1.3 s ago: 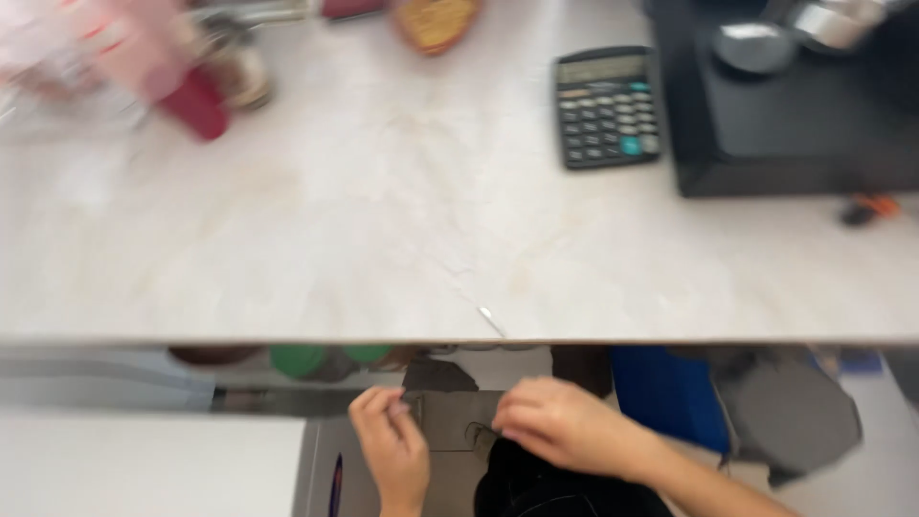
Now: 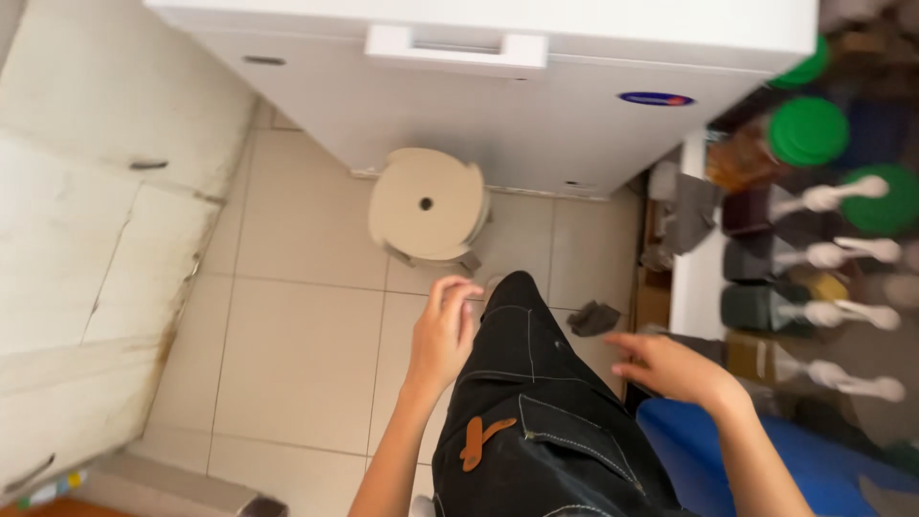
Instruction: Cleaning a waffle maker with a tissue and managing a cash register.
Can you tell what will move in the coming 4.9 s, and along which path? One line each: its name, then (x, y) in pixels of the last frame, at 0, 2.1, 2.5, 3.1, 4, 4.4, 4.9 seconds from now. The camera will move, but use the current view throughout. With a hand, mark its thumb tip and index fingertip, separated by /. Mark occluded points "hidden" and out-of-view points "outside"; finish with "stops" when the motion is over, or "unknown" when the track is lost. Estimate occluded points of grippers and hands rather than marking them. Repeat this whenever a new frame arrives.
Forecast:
phone in patterned case: hidden (413, 25) (413, 25) (443, 42) (621, 258) (645, 271) (660, 248)
right hand: (615, 367)/(608, 342) (511, 350)/(513, 347) (395, 187)/(387, 178) (405, 60)/(430, 27) (612, 263)/(613, 250) (638, 272)/(641, 274) (650, 263)/(651, 267)

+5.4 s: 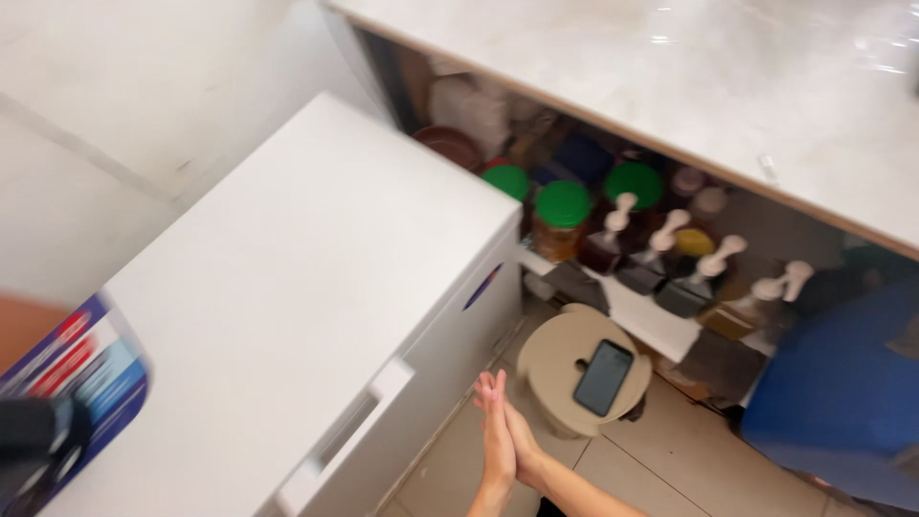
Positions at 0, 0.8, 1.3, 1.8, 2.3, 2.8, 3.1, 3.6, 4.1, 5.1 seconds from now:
left hand: (489, 398)/(498, 374) outside outside unknown
right hand: (506, 393)/(502, 375) outside unknown

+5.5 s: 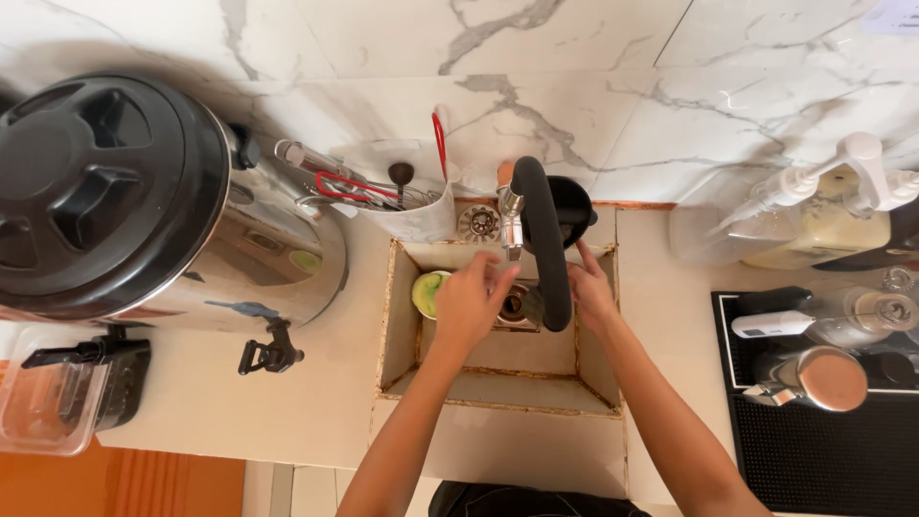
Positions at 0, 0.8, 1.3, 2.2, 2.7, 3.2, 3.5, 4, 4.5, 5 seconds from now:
black coffee knock box: (560, 213) (648, 221) (648, 221) (648, 221) (648, 221) (648, 221) (648, 221) (648, 221) (648, 221) hidden
black gooseneck faucet: (543, 240) (543, 240) (543, 240) (543, 240) (617, 237) (634, 234) (588, 205) (540, 238) (564, 281) (564, 281)
left hand: (516, 271)/(496, 266) (516, 261)/(532, 267) (549, 284)/(557, 296) (593, 275)/(598, 279) (615, 277)/(621, 276) (568, 267)/(573, 262) (542, 224)/(544, 224) (525, 232)/(539, 241) (483, 418)/(484, 399) outside
right hand: (566, 270)/(576, 244) (545, 271)/(537, 268) (559, 318)/(549, 324) (665, 275)/(654, 275) (679, 278)/(668, 273) (656, 333)/(648, 277) (593, 298)/(602, 267) (526, 335)/(531, 308) (577, 389)/(552, 379) outside

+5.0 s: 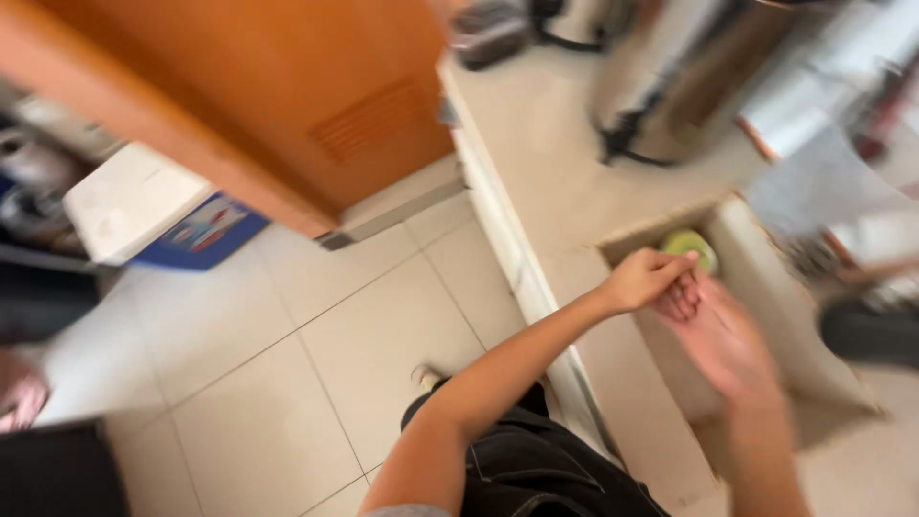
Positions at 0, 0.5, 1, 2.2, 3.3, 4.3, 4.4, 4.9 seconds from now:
crumpled white tissue: hidden hidden hidden (26, 111) outside outside outside outside
left hand: (693, 266)/(683, 305) (514, 363)/(520, 315) (162, 341)/(148, 323) outside outside outside outside outside
right hand: (720, 307)/(688, 281) (497, 357)/(486, 320) (287, 355)/(275, 356) (72, 149)/(63, 147) outside outside outside outside

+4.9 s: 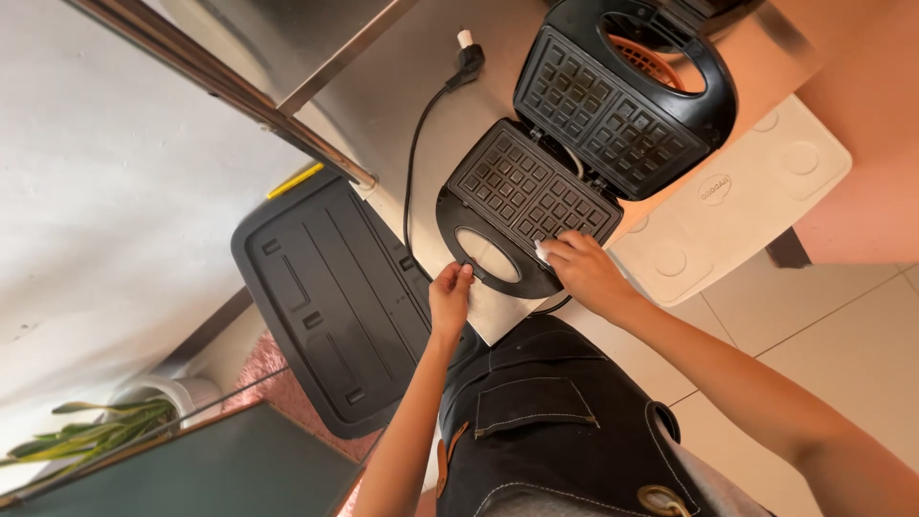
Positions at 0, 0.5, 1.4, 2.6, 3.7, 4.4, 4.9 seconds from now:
crumpled white tissue: (541, 251) (544, 228) (537, 180) hidden hidden (580, 199) (566, 223)
left hand: (468, 267)/(473, 270) (458, 263)/(462, 266) (456, 266)/(461, 268) (450, 263)/(455, 268) (454, 257)/(460, 260) (461, 254)/(467, 256) (467, 251)/(474, 255)
right hand: (549, 259)/(550, 261) (548, 234)/(548, 238) (543, 184)/(543, 192) (535, 164)/(540, 172) (525, 228)/(532, 243) (573, 206)/(570, 209) (567, 224)/(561, 222)

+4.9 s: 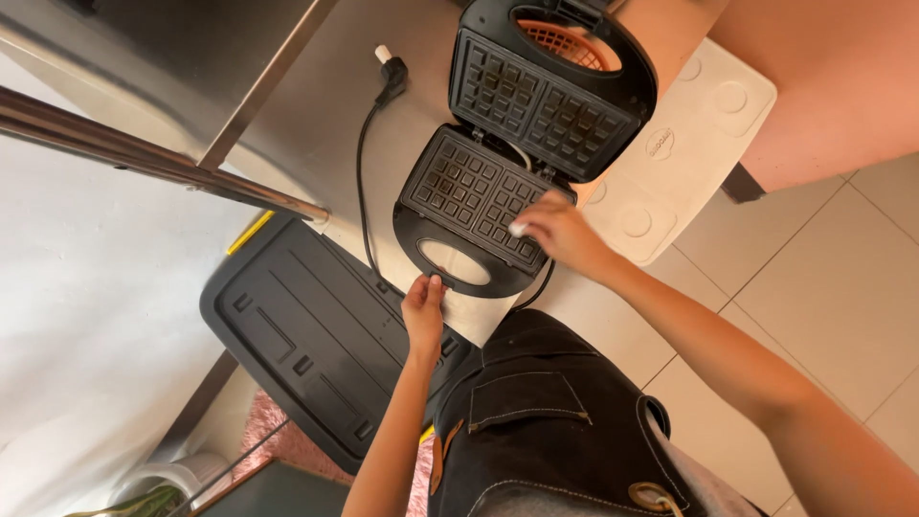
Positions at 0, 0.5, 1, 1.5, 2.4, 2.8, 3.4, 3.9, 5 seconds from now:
crumpled white tissue: (517, 228) (519, 228) (537, 226) (534, 244) (479, 177) (465, 165) hidden hidden hidden
right hand: (524, 226)/(518, 225) (524, 234)/(519, 228) (542, 233)/(534, 235) (542, 244)/(534, 247) (479, 179)/(475, 184) (465, 168)/(467, 175) (438, 205)/(437, 210) (426, 200)/(428, 206) (495, 167)/(497, 175)

